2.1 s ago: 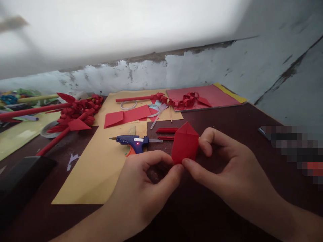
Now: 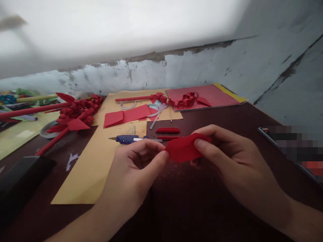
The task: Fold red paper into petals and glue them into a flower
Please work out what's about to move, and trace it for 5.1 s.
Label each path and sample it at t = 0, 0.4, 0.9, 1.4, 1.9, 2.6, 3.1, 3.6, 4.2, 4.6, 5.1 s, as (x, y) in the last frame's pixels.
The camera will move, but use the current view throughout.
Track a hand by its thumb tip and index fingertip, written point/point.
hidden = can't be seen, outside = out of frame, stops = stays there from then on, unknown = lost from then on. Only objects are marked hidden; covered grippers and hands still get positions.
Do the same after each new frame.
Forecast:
folded red paper piece: (185, 149) (182, 151) (181, 146) (179, 146) (178, 151) (177, 145) (178, 144) (179, 144) (177, 143) (175, 142) (175, 141)
left hand: (169, 150)/(169, 154) (168, 150)/(170, 149) (170, 150)/(169, 148) (169, 147)/(168, 151) (171, 147)/(171, 158) (167, 152)/(169, 144) (166, 152)/(168, 144) (168, 155)/(168, 151) (170, 155)/(170, 154) (169, 153)/(169, 150) (170, 154)/(168, 148)
right hand: (192, 137)/(189, 142) (191, 141)/(184, 144) (193, 142)/(191, 141) (184, 141)/(188, 150) (179, 148)/(184, 156) (180, 143)/(184, 150) (185, 137)/(189, 136) (183, 142)/(187, 137) (186, 143)/(188, 131) (183, 145)/(183, 143) (184, 144)/(182, 140)

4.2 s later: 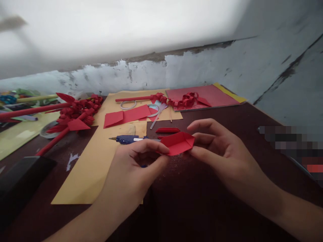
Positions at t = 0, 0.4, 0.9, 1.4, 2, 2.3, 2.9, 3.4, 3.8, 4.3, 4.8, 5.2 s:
folded red paper piece: (177, 143) (175, 142) (175, 141) (175, 140) (174, 139) (174, 138) (175, 139) stops
left hand: (170, 155)/(170, 154) (169, 153)/(169, 150) (170, 154)/(168, 148) (171, 149)/(169, 145) (172, 148)/(169, 146) (169, 147)/(167, 145) (171, 148)/(169, 147) (171, 149)/(168, 145) (171, 149)/(169, 144) (171, 149)/(170, 147) (172, 149)/(170, 149) (170, 149)/(167, 152)
right hand: (185, 143)/(188, 131) (183, 144)/(183, 143) (183, 144)/(182, 140) (183, 144)/(180, 137) (184, 144)/(181, 140) (181, 148)/(180, 142) (183, 146)/(183, 147) (185, 145)/(180, 140) (182, 149)/(182, 145) (183, 149)/(184, 149) (185, 148)/(187, 151) (182, 151)/(187, 151)

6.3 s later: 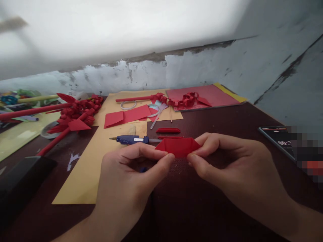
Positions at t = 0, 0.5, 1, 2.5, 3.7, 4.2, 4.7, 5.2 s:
folded red paper piece: (178, 147) (180, 145) (179, 147) (179, 149) (178, 161) (182, 169) (179, 169) (179, 170)
left hand: (172, 154)/(169, 160) (171, 157)/(169, 159) (169, 154)/(166, 161) (170, 155)/(166, 165) (171, 167)/(175, 167) (171, 174)/(171, 184) (171, 172)/(170, 183) (171, 170)/(169, 184)
right hand: (189, 153)/(199, 163) (190, 152)/(200, 160) (188, 153)/(199, 162) (189, 156)/(202, 165) (185, 163)/(181, 162) (197, 171)/(198, 177) (187, 170)/(195, 177) (185, 169)/(192, 177)

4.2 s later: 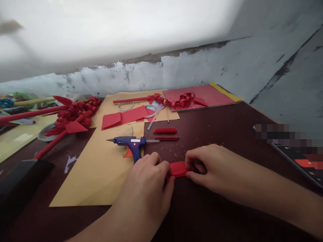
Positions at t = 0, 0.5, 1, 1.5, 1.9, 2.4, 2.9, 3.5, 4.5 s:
left hand: (167, 173)/(167, 183) (166, 171)/(166, 183) (166, 170)/(165, 184) (166, 170)/(166, 181) (165, 174)/(175, 186) (168, 176)/(178, 183) (157, 182)/(166, 188) (158, 172)/(168, 182) (170, 170)/(174, 177)
right hand: (192, 170)/(193, 176) (183, 169)/(190, 176) (180, 168)/(188, 176) (181, 171)/(188, 175) (187, 169)/(194, 175) (184, 169)/(192, 174) (191, 169)/(195, 173) (193, 170)/(195, 178) (188, 169)/(182, 171)

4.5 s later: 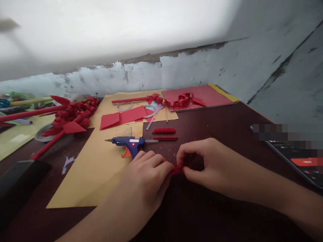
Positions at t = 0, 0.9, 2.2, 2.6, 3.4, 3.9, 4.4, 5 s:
left hand: (169, 170)/(173, 177) (165, 164)/(166, 175) (172, 175)/(173, 184) (171, 175)/(172, 184) (169, 171)/(172, 181) (168, 169)/(170, 180) (167, 170)/(168, 180) (166, 170)/(167, 180)
right hand: (187, 168)/(180, 171) (185, 160)/(192, 171) (190, 174)/(187, 179) (189, 173)/(188, 180) (189, 174)/(185, 179) (187, 172)/(188, 178) (183, 167)/(189, 174) (183, 167)/(191, 175)

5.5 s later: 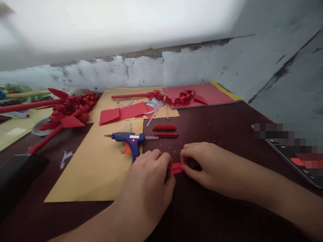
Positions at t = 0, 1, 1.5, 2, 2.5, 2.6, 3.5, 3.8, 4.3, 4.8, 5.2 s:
left hand: (165, 169)/(170, 173) (175, 183)/(182, 184) (191, 191)/(184, 174) (221, 210)/(190, 179) (215, 204)/(189, 175) (214, 203)/(189, 176) (208, 202)/(185, 173) (206, 203)/(185, 171) (207, 205)/(188, 166) (200, 204)/(191, 167) (197, 202)/(190, 167)
right hand: (185, 165)/(191, 171) (185, 165)/(192, 172) (184, 164)/(192, 171) (184, 163)/(191, 170) (183, 163)/(191, 170) (183, 164)/(191, 171) (185, 165)/(191, 172) (189, 164)/(192, 171) (195, 167)/(200, 174) (200, 165)/(201, 170) (195, 165)/(200, 168)

